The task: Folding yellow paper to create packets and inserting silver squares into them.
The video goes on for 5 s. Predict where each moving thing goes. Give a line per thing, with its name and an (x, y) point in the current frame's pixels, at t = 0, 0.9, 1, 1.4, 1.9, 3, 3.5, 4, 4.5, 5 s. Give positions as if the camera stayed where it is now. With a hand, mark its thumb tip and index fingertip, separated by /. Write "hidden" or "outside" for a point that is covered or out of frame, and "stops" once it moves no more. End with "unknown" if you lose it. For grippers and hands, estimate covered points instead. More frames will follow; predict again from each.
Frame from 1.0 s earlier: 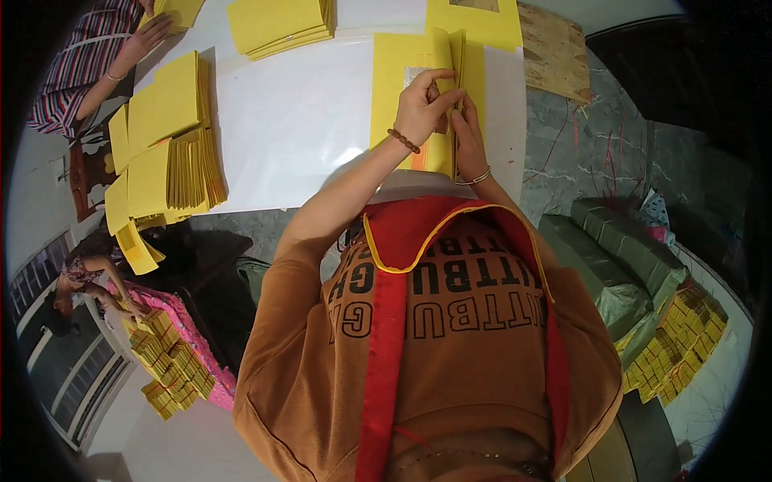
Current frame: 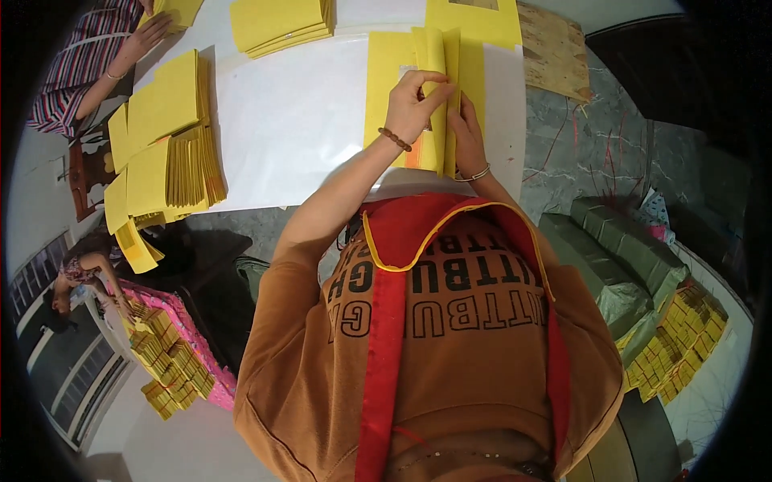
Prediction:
left hand: (445, 87)/(444, 79) (430, 86)/(427, 79) (428, 84)/(424, 75) (436, 80)/(436, 80) (440, 84)/(441, 87) (444, 87)/(442, 84) (445, 87)/(442, 82) (451, 88)/(446, 76) (442, 88)/(440, 72) (455, 89)/(449, 78)
right hand: (452, 109)/(451, 90) (459, 111)/(466, 83) (457, 113)/(464, 83) (448, 113)/(450, 87) unknown

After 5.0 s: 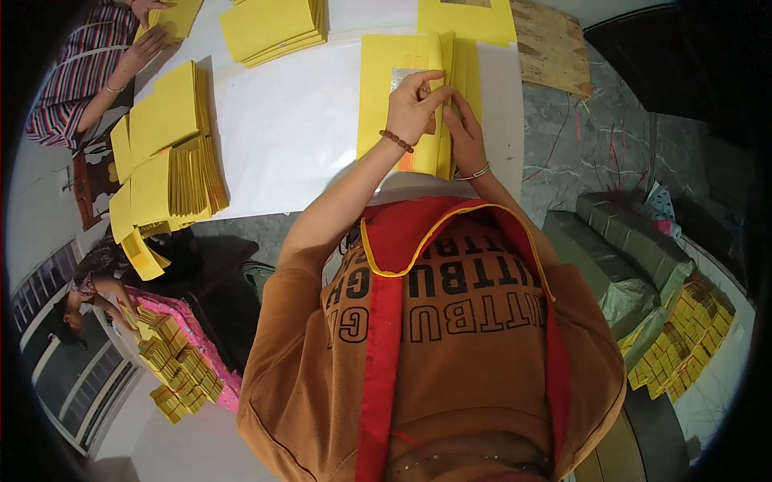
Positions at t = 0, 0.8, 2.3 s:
left hand: (448, 90)/(442, 79) (433, 85)/(434, 74) (433, 87)/(434, 82)

